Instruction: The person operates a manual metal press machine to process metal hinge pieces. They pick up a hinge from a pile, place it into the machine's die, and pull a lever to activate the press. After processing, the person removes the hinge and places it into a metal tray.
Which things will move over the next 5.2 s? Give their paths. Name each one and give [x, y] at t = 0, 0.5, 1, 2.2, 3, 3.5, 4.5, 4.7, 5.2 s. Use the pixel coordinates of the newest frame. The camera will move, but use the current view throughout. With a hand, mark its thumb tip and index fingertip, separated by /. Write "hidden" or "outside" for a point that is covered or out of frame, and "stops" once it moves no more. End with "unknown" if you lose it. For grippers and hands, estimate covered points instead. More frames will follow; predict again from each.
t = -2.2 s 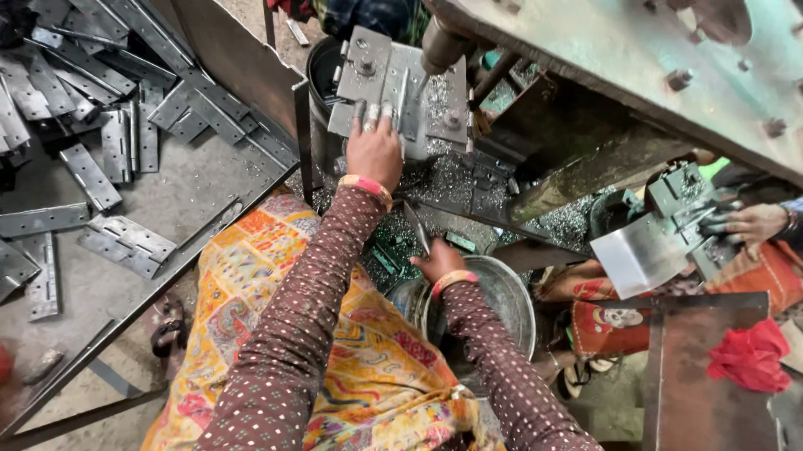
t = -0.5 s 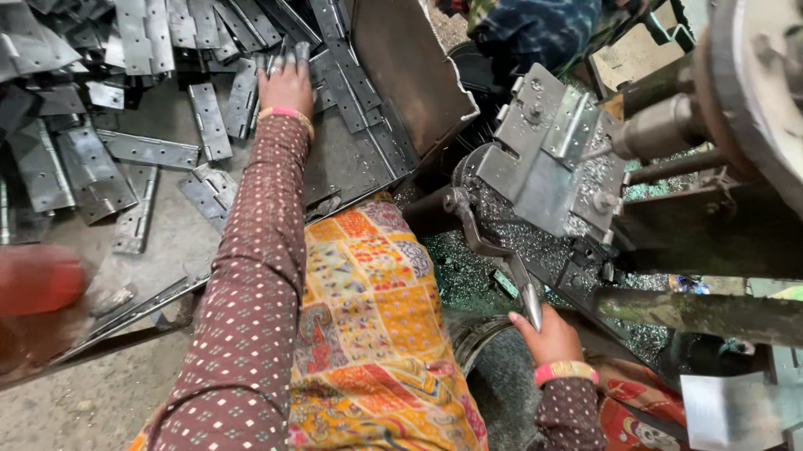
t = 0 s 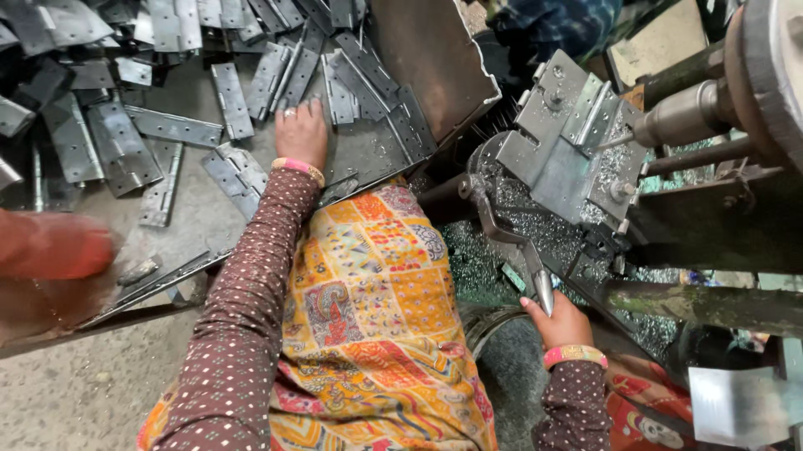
metal press lever handle: [538, 278] [539, 279] [536, 284] [510, 283] [532, 268] [530, 266] [558, 298] [551, 292] [548, 290]
steel hinge: [266, 79] [263, 75] [402, 72] [554, 164] [567, 139] [575, 128] [548, 221] [571, 166] [541, 188]
left hand: [314, 116]/[311, 102] [273, 104]/[259, 80] [398, 117]/[393, 90] [546, 217]/[549, 196] [558, 192]/[550, 186] [563, 174]/[551, 175] [560, 237]/[558, 225] [585, 210]/[586, 202] [567, 237]/[549, 202]
right hand: [524, 299]/[542, 310] [524, 301]/[541, 310] [522, 301]/[541, 305] [495, 306]/[512, 313] [518, 293]/[543, 298] [513, 299]/[535, 300] [581, 288]/[615, 288] [573, 287]/[606, 288] [562, 286]/[588, 285]

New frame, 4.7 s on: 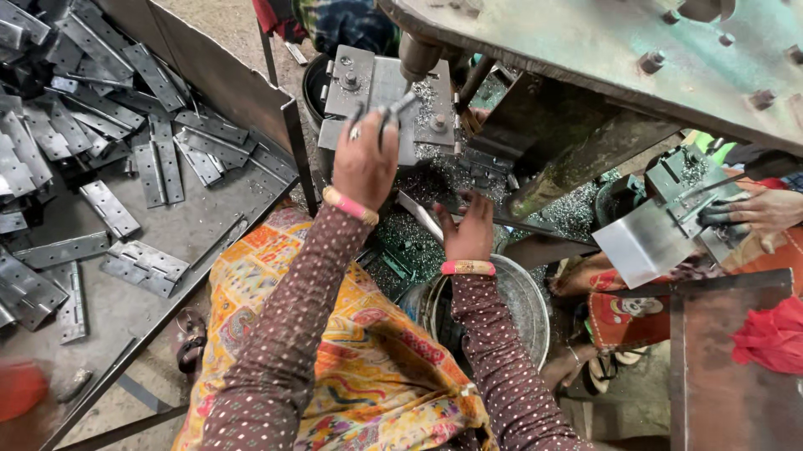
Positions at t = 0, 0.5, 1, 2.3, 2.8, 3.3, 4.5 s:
metal press lever handle: [424, 218] [425, 218] [420, 225] [421, 226] [417, 228] [429, 235] [425, 217]
steel hinge: [391, 110] [393, 141] [392, 118] [390, 103] [387, 80] [387, 65] [395, 64]
steel hinge: [158, 169] [158, 169] [158, 169] [158, 169] [158, 169] [158, 169] [150, 145]
left hand: [393, 137]/[388, 130] [408, 167]/[385, 147] [390, 148]/[385, 138] [385, 140]/[382, 134] [388, 134]/[386, 135] [391, 111]/[390, 118] [180, 159]/[127, 146]
right hand: [435, 204]/[465, 191] [431, 208]/[456, 197] [414, 251]/[440, 236] [420, 253]/[440, 248] [412, 250]/[432, 248] [418, 253]/[437, 251] [418, 237]/[439, 236]

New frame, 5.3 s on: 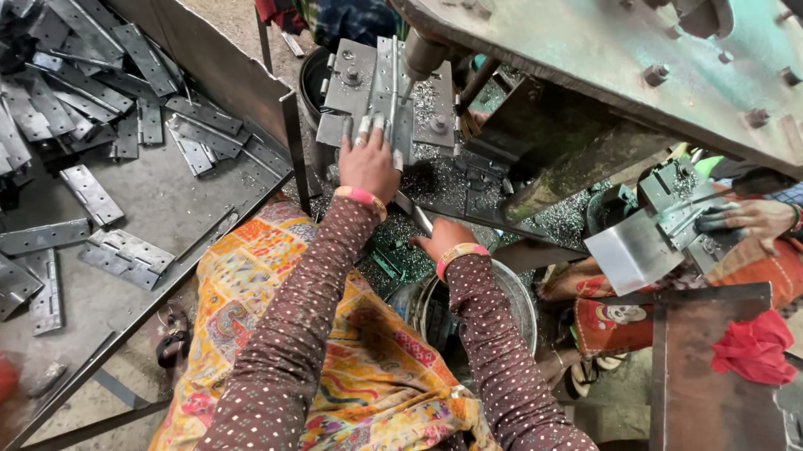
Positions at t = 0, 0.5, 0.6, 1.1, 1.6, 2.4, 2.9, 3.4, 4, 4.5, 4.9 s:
metal press lever handle: [418, 217] [414, 226] [421, 213] [416, 228] [416, 236] [420, 213] [415, 223] [422, 220] [422, 218] [411, 241] [421, 209]
steel hinge: [391, 128] [389, 118] [391, 114] [391, 98] [387, 85] [392, 82] [392, 70] [404, 157] [369, 117] [390, 122] [391, 105]
left hand: [389, 156]/[382, 138] [390, 154]/[382, 145] [388, 153]/[385, 137] [382, 143]/[379, 138] [383, 137]/[382, 133] [387, 125]/[386, 119] [386, 109]/[384, 101] [396, 172]/[395, 161] [391, 151]/[360, 140] [389, 151]/[383, 136] [388, 142]/[385, 134]
right hand: [413, 242]/[439, 237] [410, 252]/[431, 252] [417, 240]/[441, 241] [413, 252]/[433, 249] [413, 259]/[432, 262] [413, 242]/[439, 239] [413, 248]/[433, 249] [437, 203]/[460, 195] [432, 208]/[452, 204] [407, 254]/[430, 254] [418, 239]/[440, 228]

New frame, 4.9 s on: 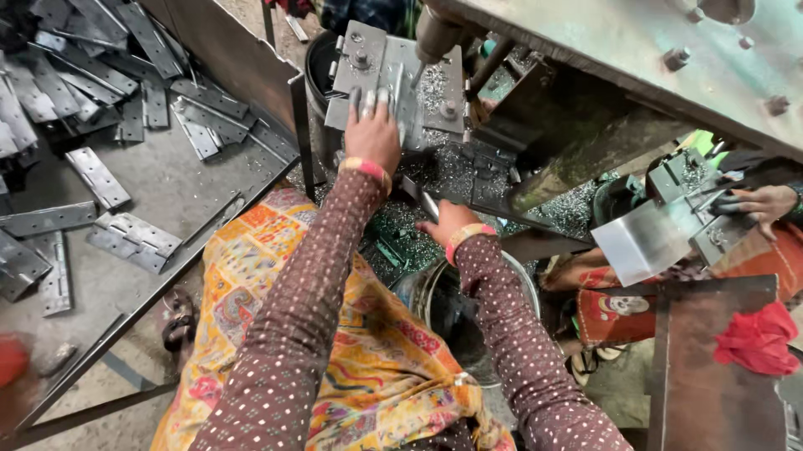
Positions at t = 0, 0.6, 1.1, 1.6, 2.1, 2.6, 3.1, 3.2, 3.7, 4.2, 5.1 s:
metal press lever handle: [424, 202] [425, 203] [425, 206] [426, 219] [425, 208] [430, 205] [429, 218] [427, 215] [424, 213] [420, 223] [421, 221]
steel hinge: [397, 95] [400, 81] [400, 72] [401, 56] [401, 56] [401, 56] [401, 56] [401, 56] [401, 56] [401, 56] hidden
steel hinge: [198, 132] [198, 132] [198, 132] [198, 132] [179, 118] [155, 131] [306, 119] [310, 124] [399, 127] [399, 111] [398, 98]
left hand: [392, 133]/[390, 125] [395, 126]/[392, 121] [395, 114]/[392, 110] [381, 105]/[376, 99] [204, 145]/[189, 137] [159, 150]/[129, 140] [331, 155]/[307, 136] [327, 169]/[307, 153] [375, 162]/[355, 137] [394, 151]/[388, 138] [395, 132]/[390, 122]
right hand: [421, 232]/[443, 221] [422, 232]/[444, 225] [422, 233]/[447, 229] [420, 241]/[441, 233] [419, 228]/[443, 226] [423, 226]/[445, 222] [422, 239]/[445, 237] [421, 237]/[444, 235] [418, 236]/[443, 234] [416, 246]/[439, 248] [417, 252]/[439, 246]

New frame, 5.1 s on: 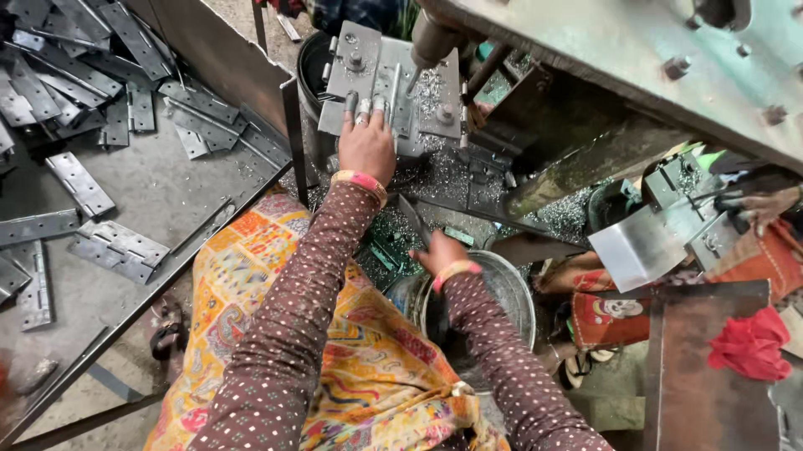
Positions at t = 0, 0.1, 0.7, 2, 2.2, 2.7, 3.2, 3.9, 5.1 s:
steel hinge: [393, 98] [394, 88] [398, 73] [366, 110] [375, 118] [391, 116] [395, 96] [398, 81] [395, 64]
left hand: [389, 133]/[384, 122] [392, 127]/[387, 130] [391, 116]/[386, 120] [395, 129]/[390, 102] [386, 152]/[359, 129] [381, 149]/[376, 135] [388, 126]/[381, 117] [392, 124]/[388, 115] [195, 110]/[133, 95]
right hand: [411, 254]/[433, 248] [418, 241]/[441, 235] [417, 242]/[442, 231] [430, 206]/[453, 203] [424, 213]/[446, 206] [403, 255]/[423, 252] [407, 260]/[431, 247] [410, 261]/[426, 256] [415, 233]/[436, 231]

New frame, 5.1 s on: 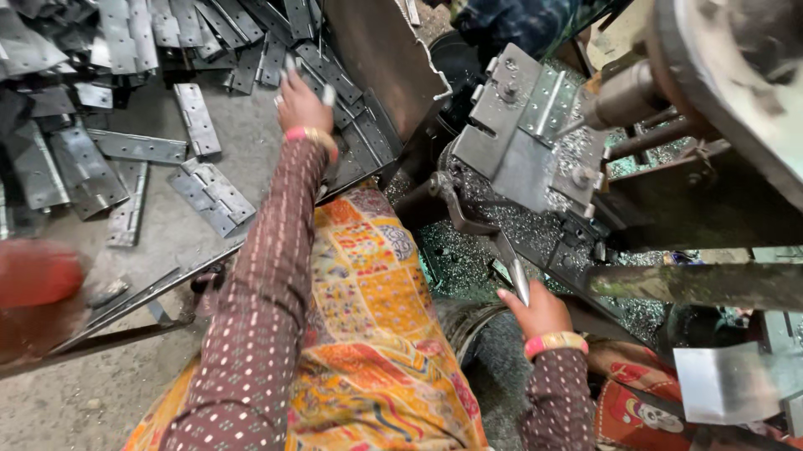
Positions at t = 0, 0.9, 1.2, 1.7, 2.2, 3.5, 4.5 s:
steel hinge: [329, 83] [429, 145] [498, 158] [518, 194] [521, 186] [533, 146] [543, 117]
left hand: [330, 88]/[283, 58] [440, 122]/[420, 63] [503, 141]/[512, 90] [519, 239]/[506, 203] [525, 228]/[512, 205] [520, 187]/[512, 183] [525, 159]/[513, 160]

